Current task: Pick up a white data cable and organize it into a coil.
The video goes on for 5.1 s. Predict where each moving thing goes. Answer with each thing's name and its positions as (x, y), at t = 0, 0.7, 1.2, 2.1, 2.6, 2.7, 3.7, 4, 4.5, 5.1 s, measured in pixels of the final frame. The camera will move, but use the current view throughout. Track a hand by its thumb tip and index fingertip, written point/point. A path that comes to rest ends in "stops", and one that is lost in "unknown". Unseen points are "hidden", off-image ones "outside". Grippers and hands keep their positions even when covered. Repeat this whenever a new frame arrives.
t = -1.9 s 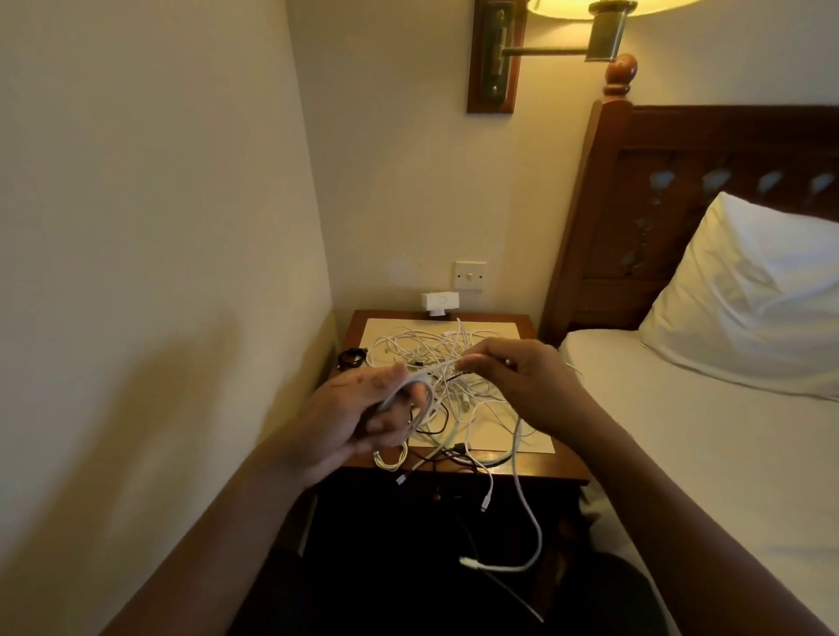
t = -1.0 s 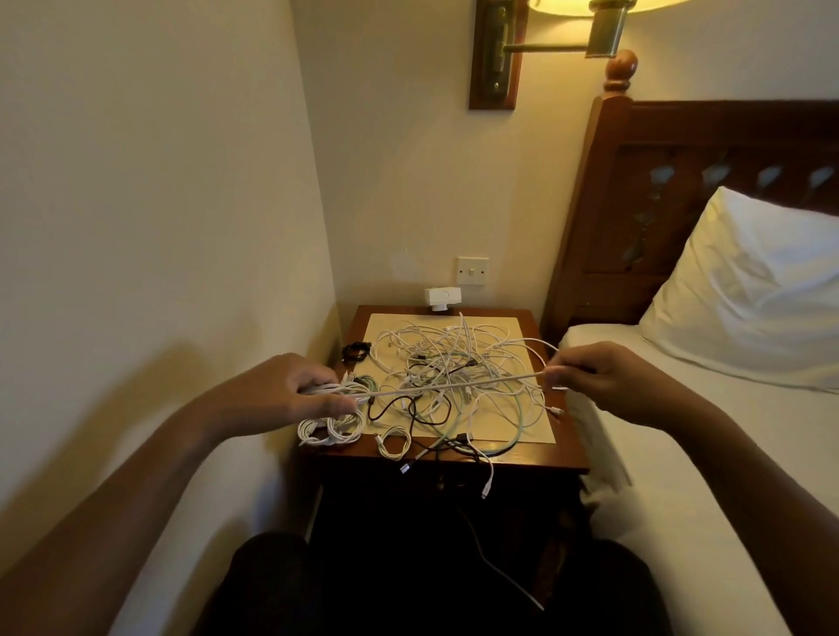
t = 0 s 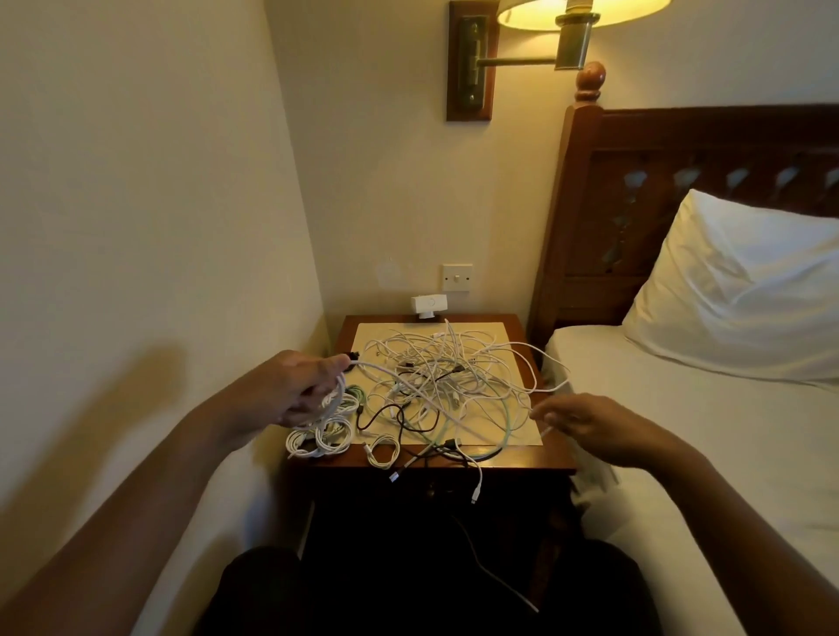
white data cable: (393, 378) (357, 374) (409, 434) (414, 476) (427, 492) (427, 492) (419, 498) (425, 500) (428, 512) (404, 506)
left hand: (351, 359)/(313, 395) (362, 321)/(376, 324) (400, 422)/(404, 463) (403, 434)/(425, 464) (410, 449)/(437, 461) (413, 453)/(434, 469) (400, 481)/(411, 493) (405, 492)/(416, 486) (407, 507)/(414, 518) (387, 476)/(397, 492)
right hand: (546, 418)/(525, 419) (389, 463)/(372, 462) (453, 406)/(446, 406) (444, 456)/(437, 451) (441, 477)/(427, 474) (447, 480)/(422, 475) (454, 499)/(444, 477) (452, 507)/(438, 488) (439, 520)/(432, 486) (443, 528)/(433, 501)

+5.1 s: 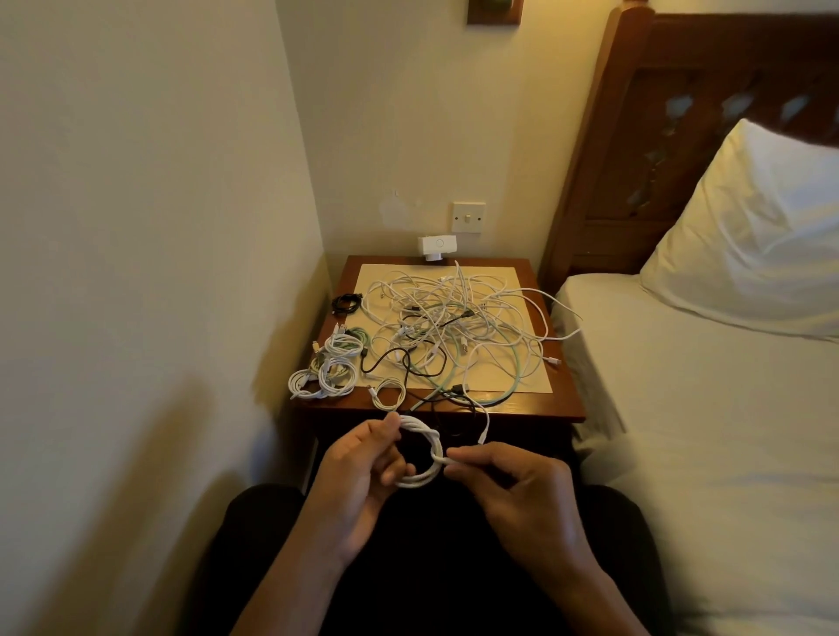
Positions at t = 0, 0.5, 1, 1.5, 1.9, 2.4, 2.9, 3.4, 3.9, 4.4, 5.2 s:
white data cable: (417, 451) (409, 418) (412, 440) (433, 444) (439, 444) (370, 324) (348, 317) stops
white data cable: hidden hidden hidden hidden hidden hidden hidden hidden (459, 155) (463, 131) outside
left hand: (398, 420)/(407, 436) (386, 379)/(396, 403) (381, 408)/(399, 423) (400, 448)/(410, 434) (419, 441)/(427, 440) (349, 325)/(351, 316) (334, 315)/(328, 319) (345, 288)/(350, 286) (376, 246)/(382, 243) (449, 209)/(424, 189) outside
right hand: (457, 474)/(448, 447) (416, 464)/(418, 438) (421, 468)/(429, 430) (451, 444)/(456, 425) (458, 446)/(457, 418) (479, 393)/(473, 375) (501, 373)/(492, 363) (448, 273)/(464, 275) (495, 123)/(490, 127) (512, 62)/(503, 58) (625, 149)/(611, 145)

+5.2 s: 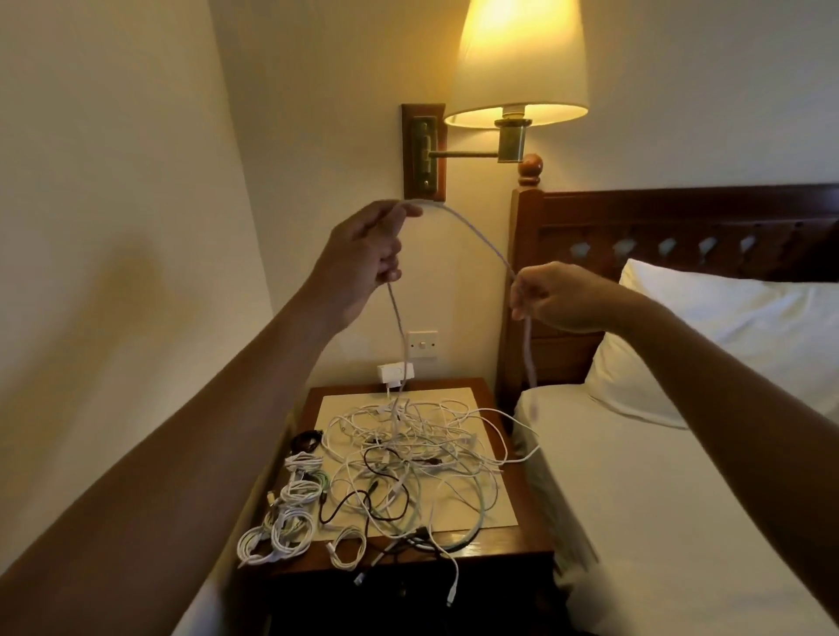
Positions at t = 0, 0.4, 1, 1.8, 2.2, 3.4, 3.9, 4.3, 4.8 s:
white data cable: (459, 218) (436, 269) (466, 339) (472, 401) (446, 434) (426, 419) (419, 461) (370, 504) (378, 466)
left hand: (401, 218)/(420, 220) (397, 314)/(408, 319) (440, 331)/(445, 333) (395, 349)/(409, 353) (433, 348)/(428, 361) (275, 352)/(297, 374) (401, 448)/(399, 493) (330, 404)/(354, 394) (358, 457)/(382, 497)
right hand: (525, 310)/(513, 310) (489, 255)/(468, 269) (470, 357)/(465, 362) (458, 340)/(445, 362) (450, 393)/(446, 367) (546, 480)/(540, 492) (432, 470)/(422, 484) (385, 545)/(380, 563) (395, 431)/(398, 443)

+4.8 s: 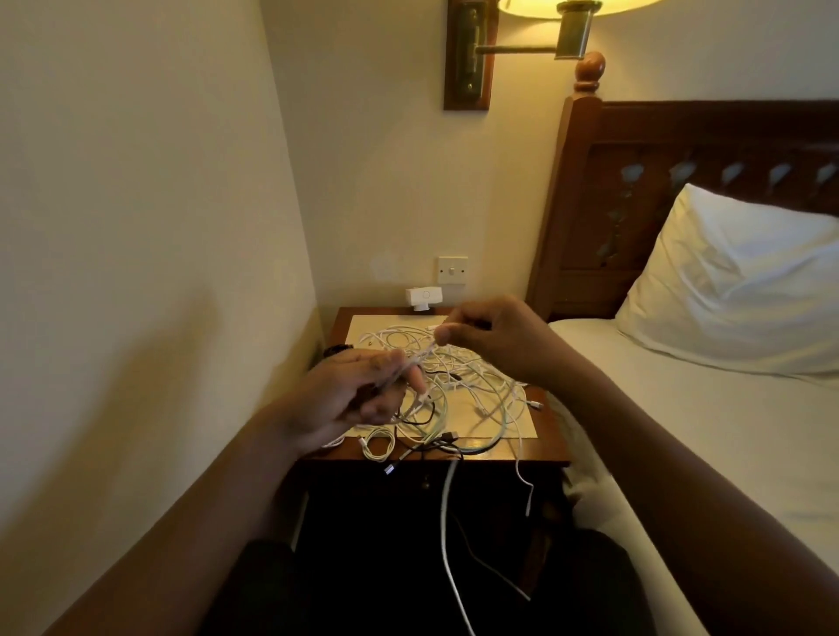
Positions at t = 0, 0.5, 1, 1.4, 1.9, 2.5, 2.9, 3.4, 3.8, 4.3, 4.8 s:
white data cable: (419, 359) (398, 348) (397, 319) (373, 307) (403, 325) (409, 349) (388, 382) (383, 355) (402, 401) (382, 442) (428, 459)
left hand: (401, 349)/(423, 385) (409, 294)/(424, 306) (310, 288)/(311, 315) (280, 248)/(293, 266) (292, 329)/(296, 341) (381, 299)/(397, 320) (392, 349)/(411, 358) (351, 319)/(385, 333) (405, 369)/(417, 387) (386, 435)/(389, 460) (413, 434)/(425, 457)
right hand: (436, 329)/(438, 341) (409, 375)/(409, 409) (505, 351)/(501, 370) (523, 421)/(508, 426) (593, 325)/(566, 349) (428, 399)/(413, 412) (399, 411)/(401, 434) (448, 425)/(434, 444) (423, 425)/(419, 434) (497, 401)/(484, 403) (454, 438)/(441, 437)

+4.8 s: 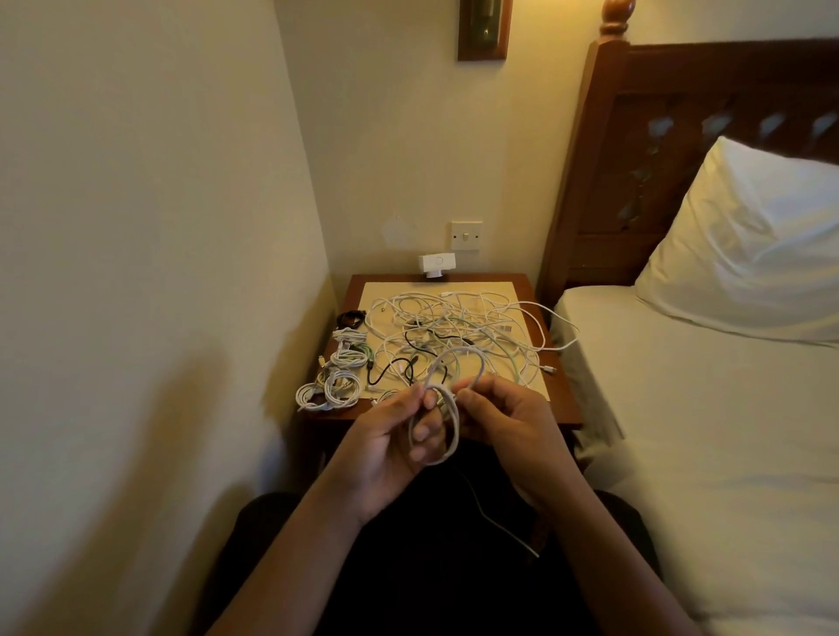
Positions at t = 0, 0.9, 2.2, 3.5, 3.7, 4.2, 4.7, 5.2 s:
white data cable: (439, 413) (433, 428) (435, 435) (411, 441) (413, 444) (393, 419) (408, 434) (426, 443)
left hand: (424, 388)/(436, 410) (424, 411)/(439, 420) (416, 435)/(436, 438) (396, 425)/(416, 392) (392, 430)/(423, 414) (389, 409)/(377, 390) (405, 423)/(402, 397) (402, 426)/(412, 404)
right hand: (465, 394)/(452, 392) (431, 439)/(425, 434) (465, 434)/(444, 428) (450, 432)/(438, 426) (459, 426)/(446, 419) (458, 427)/(453, 422) (441, 431)/(445, 405) (440, 433)/(430, 410)

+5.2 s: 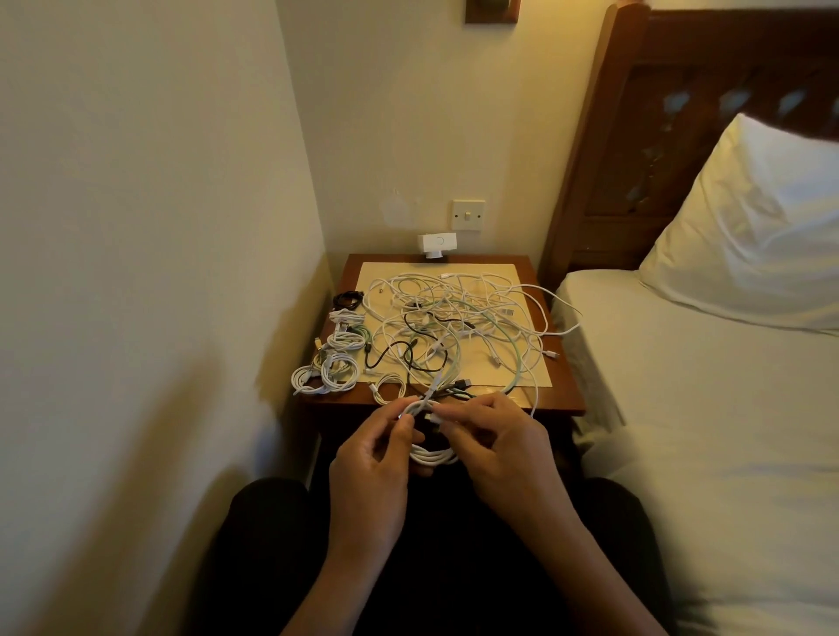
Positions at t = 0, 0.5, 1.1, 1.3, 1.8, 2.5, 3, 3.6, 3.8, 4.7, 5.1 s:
white data cable: (430, 433) (437, 444) (445, 450) (443, 444) (438, 457) (442, 431) (357, 345) (367, 331) (366, 334) (355, 347) (355, 347)
white data cable: (535, 389) (535, 389) (535, 389) (535, 389) (535, 389) (535, 389) (535, 389) (545, 336) (572, 242) (578, 4) (582, 63)
left hand: (405, 414)/(415, 392) (415, 418)/(424, 423) (432, 439)/(440, 414) (434, 436)/(440, 415) (438, 442)/(431, 427) (426, 427)/(433, 403) (356, 347)/(349, 340) (361, 344)/(355, 322) (398, 295)/(399, 278) outside (463, 109)/(482, 45)
right hand: (445, 422)/(434, 398) (445, 431)/(456, 422) (457, 423)/(455, 406) (457, 420)/(455, 406) (446, 435)/(439, 417) (453, 412)/(446, 405) (522, 367)/(515, 356) (547, 337)/(543, 339) (581, 244)/(575, 246) (473, 197)/(466, 173) (572, 106)/(532, 148)

